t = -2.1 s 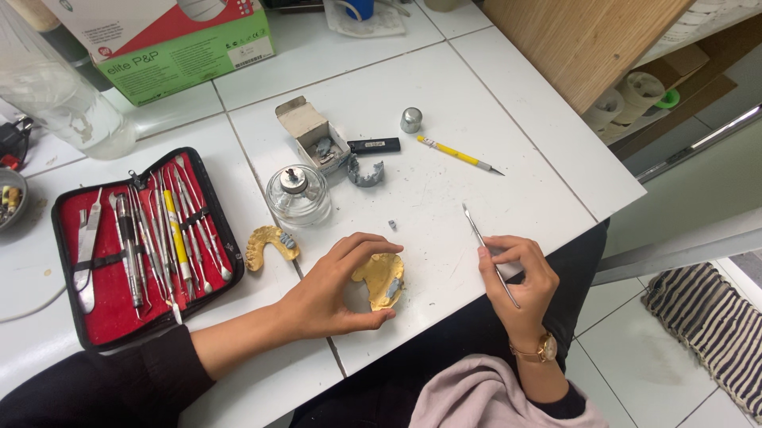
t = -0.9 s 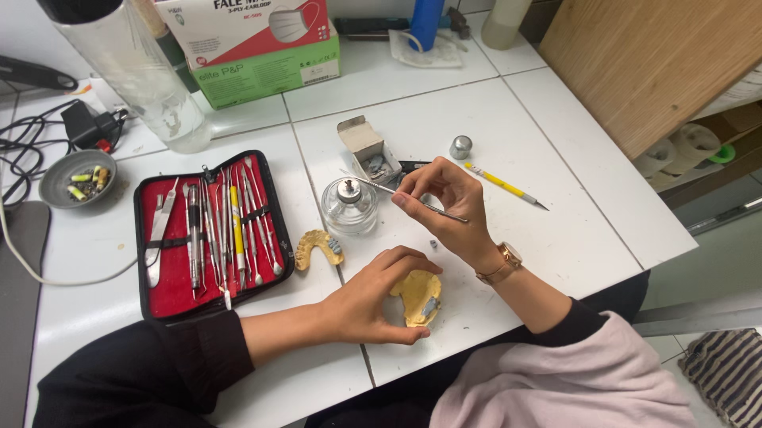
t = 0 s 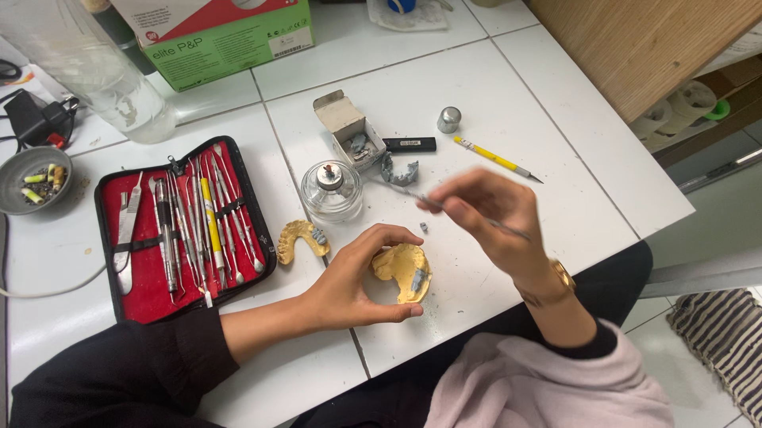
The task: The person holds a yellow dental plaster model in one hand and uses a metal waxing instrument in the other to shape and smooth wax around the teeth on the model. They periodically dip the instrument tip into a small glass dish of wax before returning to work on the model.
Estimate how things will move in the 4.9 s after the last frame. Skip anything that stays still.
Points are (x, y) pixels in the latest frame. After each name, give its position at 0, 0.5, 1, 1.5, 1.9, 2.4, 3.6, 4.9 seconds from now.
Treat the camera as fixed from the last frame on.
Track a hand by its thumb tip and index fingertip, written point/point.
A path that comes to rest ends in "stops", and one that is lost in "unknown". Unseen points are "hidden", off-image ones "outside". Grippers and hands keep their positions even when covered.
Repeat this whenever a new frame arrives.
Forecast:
metal waxing instrument: (452, 210) (471, 270) (502, 315) stops
left hand: (417, 315)/(416, 242) (418, 314)/(410, 240) (413, 312)/(418, 243) (407, 311)/(427, 248) stops
right hand: (450, 210)/(447, 196) (467, 274)/(469, 265) (471, 299)/(498, 296) (468, 303)/(494, 302) stops

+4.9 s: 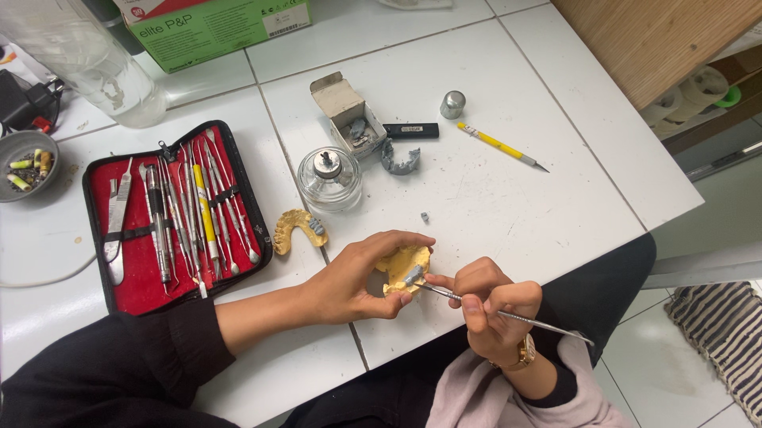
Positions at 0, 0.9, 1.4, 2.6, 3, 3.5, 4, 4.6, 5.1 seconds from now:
metal waxing instrument: (504, 313) (502, 312) (502, 312) (513, 281) (449, 184) (403, 148) (397, 153) stops
left hand: (403, 303)/(430, 243) (400, 303)/(427, 243) (400, 303)/(427, 243) (402, 304)/(424, 243) (408, 318)/(422, 247) (409, 323)/(424, 253) stops
right hand: (468, 293)/(491, 293) (467, 291)/(491, 292) (465, 291)/(489, 292) (485, 266)/(506, 265) (439, 191)/(443, 182) (398, 147)/(408, 148) (392, 147)/(406, 154) stops

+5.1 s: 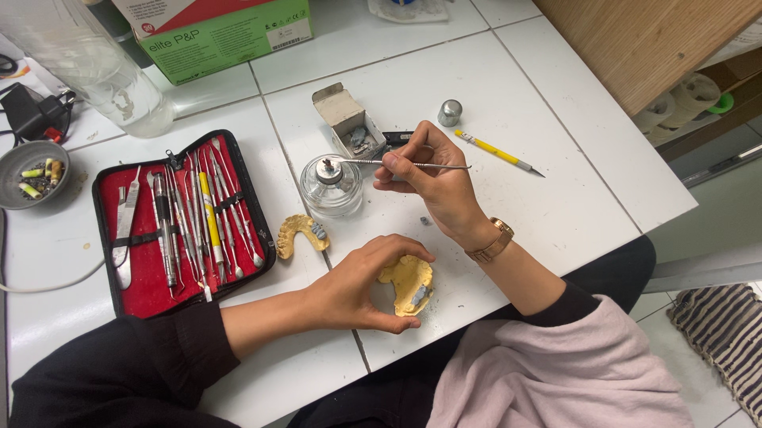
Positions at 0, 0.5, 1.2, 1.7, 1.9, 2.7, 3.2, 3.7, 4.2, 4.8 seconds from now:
metal waxing instrument: (400, 163) (409, 158) (464, 276) stops
right hand: (392, 158)/(407, 159) (401, 152)/(415, 150) (455, 272)/(465, 273) (458, 266)/(468, 269) (457, 266)/(467, 269) (456, 267)/(468, 271) (457, 269)/(468, 273) (456, 270)/(469, 276) (457, 267)/(466, 271) (451, 268)/(462, 273)

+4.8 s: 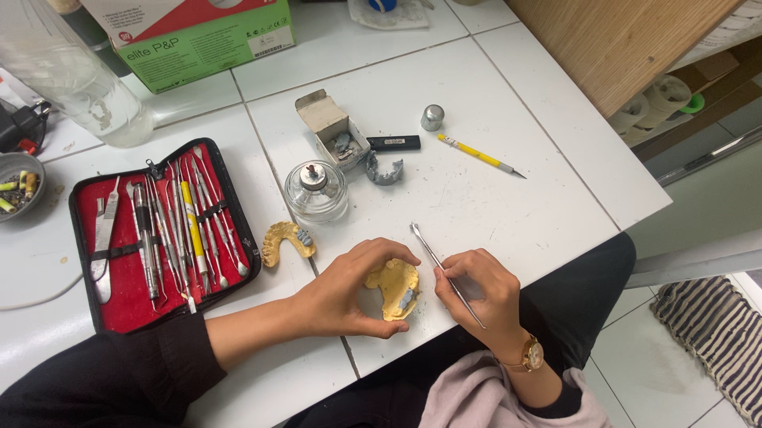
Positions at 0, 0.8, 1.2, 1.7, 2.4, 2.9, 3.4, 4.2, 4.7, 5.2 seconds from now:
yellow dental plaster model with palate: (395, 288) (395, 288) (396, 288) (396, 285) (388, 274) (389, 273) (393, 268) stops
metal waxing instrument: (449, 277) (451, 281) (449, 278) (453, 279) (462, 277) (474, 288) (487, 297) (504, 302) stops
left hand: (403, 331)/(415, 264) (403, 332)/(413, 264) (404, 331)/(414, 263) (405, 333)/(414, 263) (404, 318)/(403, 249) (406, 310)/(406, 244) (410, 314)/(407, 239) stops
right hand: (439, 271)/(450, 275) (442, 274)/(452, 279) (440, 273)/(452, 278) (442, 272)/(457, 279) (452, 270)/(467, 274) (462, 287)/(468, 278) (467, 292)/(477, 279) (472, 289)/(494, 282) stops

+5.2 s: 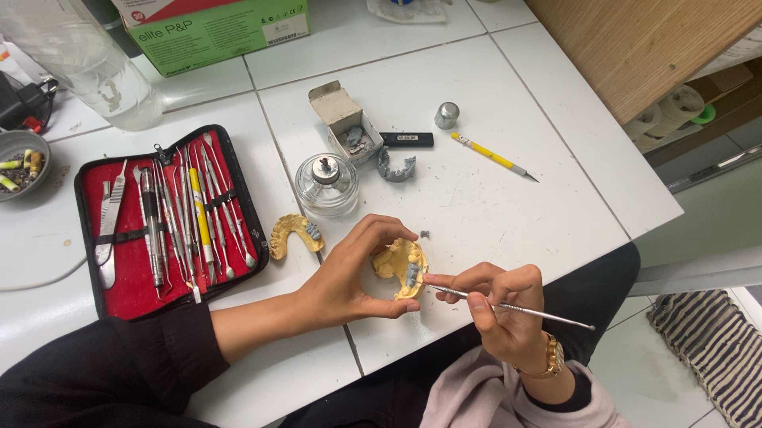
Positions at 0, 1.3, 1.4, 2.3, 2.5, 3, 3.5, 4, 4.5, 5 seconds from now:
right hand: (474, 289)/(494, 283) (473, 289)/(489, 281) (470, 290)/(486, 282) (474, 289)/(489, 281) (474, 290)/(487, 284) (473, 292)/(486, 285) (472, 293)/(481, 288) (469, 296)/(480, 292) (471, 290)/(481, 287) (472, 290)/(485, 286)

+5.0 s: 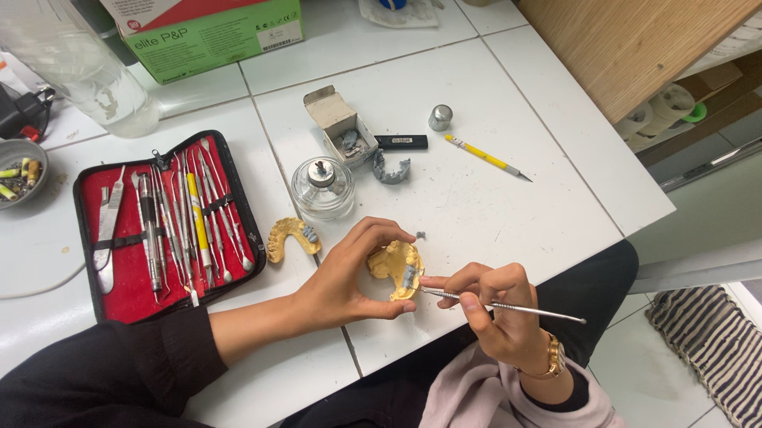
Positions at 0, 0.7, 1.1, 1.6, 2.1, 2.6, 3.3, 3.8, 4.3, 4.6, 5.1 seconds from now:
metal waxing instrument: (501, 304) (502, 300) (446, 189) (391, 163) (388, 163) (436, 172) (485, 294) (483, 320) stops
left hand: (411, 313)/(411, 240) (411, 312)/(410, 240) (409, 317)/(403, 245) (411, 324)/(400, 251) (407, 323)/(404, 260) (409, 314)/(393, 252) (382, 266)/(396, 239) (389, 282)/(390, 247) stops
right hand: (469, 291)/(482, 286) (470, 285)/(485, 281) (428, 186)/(448, 183) (383, 160)/(399, 159) (378, 157)/(393, 158) (434, 181)/(420, 164) (453, 277)/(479, 277) (447, 295)/(473, 296) (448, 298)/(474, 299) (447, 299)/(472, 298) (444, 299)/(467, 299)

